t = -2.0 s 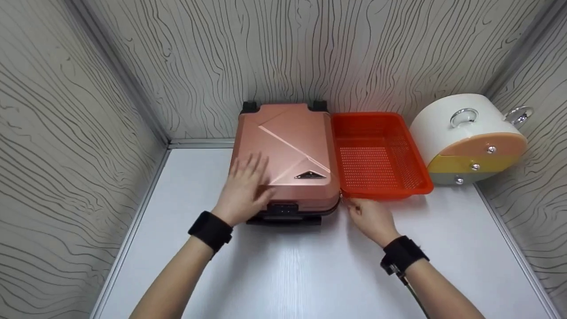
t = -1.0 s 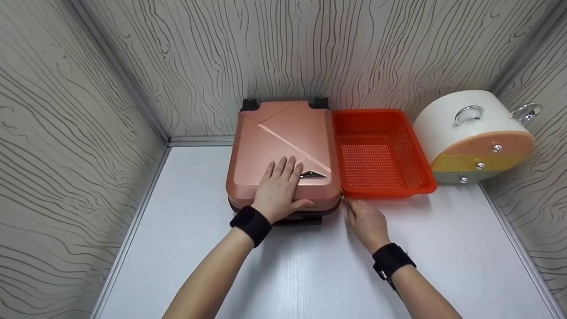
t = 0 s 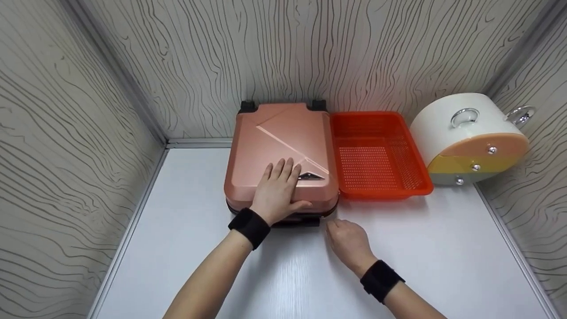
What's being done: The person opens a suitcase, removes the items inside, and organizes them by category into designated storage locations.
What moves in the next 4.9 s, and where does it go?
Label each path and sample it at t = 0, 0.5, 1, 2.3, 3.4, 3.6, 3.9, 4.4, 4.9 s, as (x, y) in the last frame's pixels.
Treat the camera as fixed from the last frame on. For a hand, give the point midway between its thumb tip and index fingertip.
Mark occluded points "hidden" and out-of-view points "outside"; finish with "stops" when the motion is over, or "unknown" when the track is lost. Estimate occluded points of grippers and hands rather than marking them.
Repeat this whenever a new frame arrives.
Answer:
right hand: (335, 236) (311, 235) (308, 244) (317, 197) (309, 197) (309, 197) unknown

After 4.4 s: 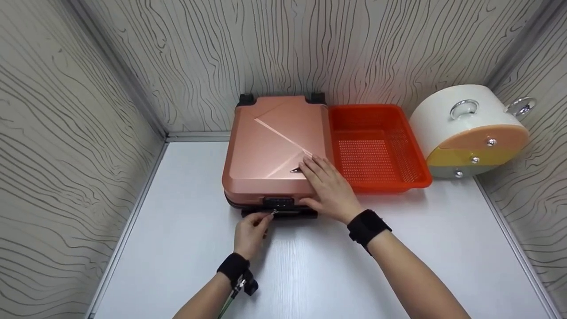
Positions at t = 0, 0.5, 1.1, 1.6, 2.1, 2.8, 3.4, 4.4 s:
rose-gold hard-shell suitcase: (279, 153) (279, 154) (280, 154) (279, 153) (279, 153) (279, 153) (275, 157) (260, 166)
left hand: (279, 223) (257, 222) (238, 219) (227, 207) (227, 192) (235, 163) (233, 176) (247, 198)

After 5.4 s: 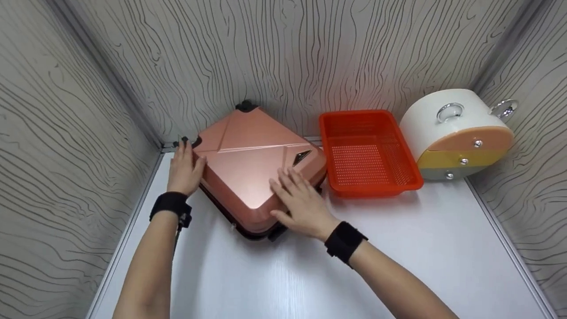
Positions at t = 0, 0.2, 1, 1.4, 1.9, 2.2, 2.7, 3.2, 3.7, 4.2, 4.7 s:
left hand: (204, 158) (206, 156) (206, 166) (217, 174) (231, 183) (237, 187) (301, 218) (301, 218) (300, 215) (293, 216) (287, 217)
right hand: (280, 202) (269, 214) (283, 198) (302, 186) (316, 172) (309, 177) (309, 179) (309, 180) (303, 181) unknown

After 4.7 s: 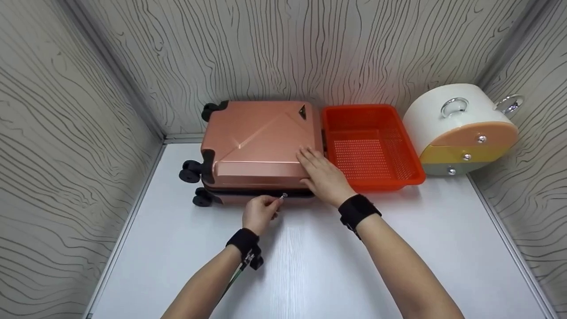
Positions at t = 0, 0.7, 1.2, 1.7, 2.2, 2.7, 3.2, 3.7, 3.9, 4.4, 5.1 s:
left hand: (288, 209) (273, 209) (260, 209) (247, 209) (231, 208) (221, 206) (210, 203) (203, 193) (193, 189) (226, 147) (246, 170)

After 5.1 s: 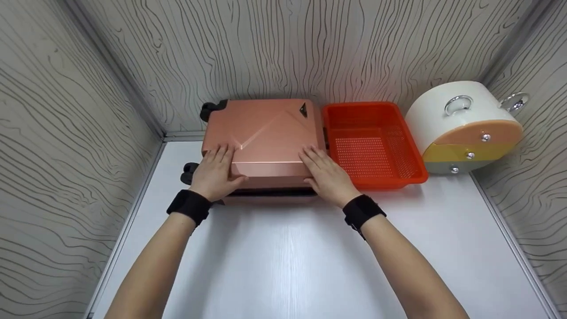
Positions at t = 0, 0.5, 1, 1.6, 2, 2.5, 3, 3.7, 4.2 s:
left hand: (247, 169) (253, 179) (252, 180) (219, 160) (218, 160) (223, 168) (239, 176) (203, 149) (210, 157)
right hand: (309, 173) (318, 168) (320, 159) (305, 190) (283, 194) (292, 177) (305, 162) (279, 181) (288, 177)

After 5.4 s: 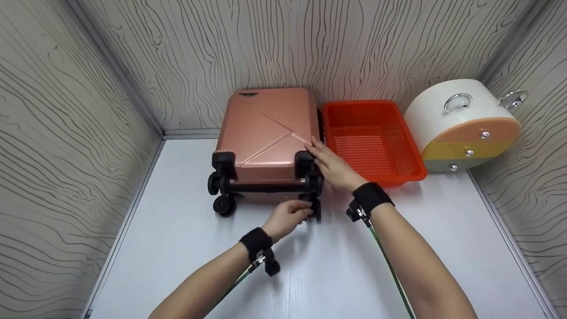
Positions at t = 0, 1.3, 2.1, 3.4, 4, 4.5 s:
left hand: (316, 214) (326, 207) (293, 205) (243, 204) (220, 200) (216, 185)

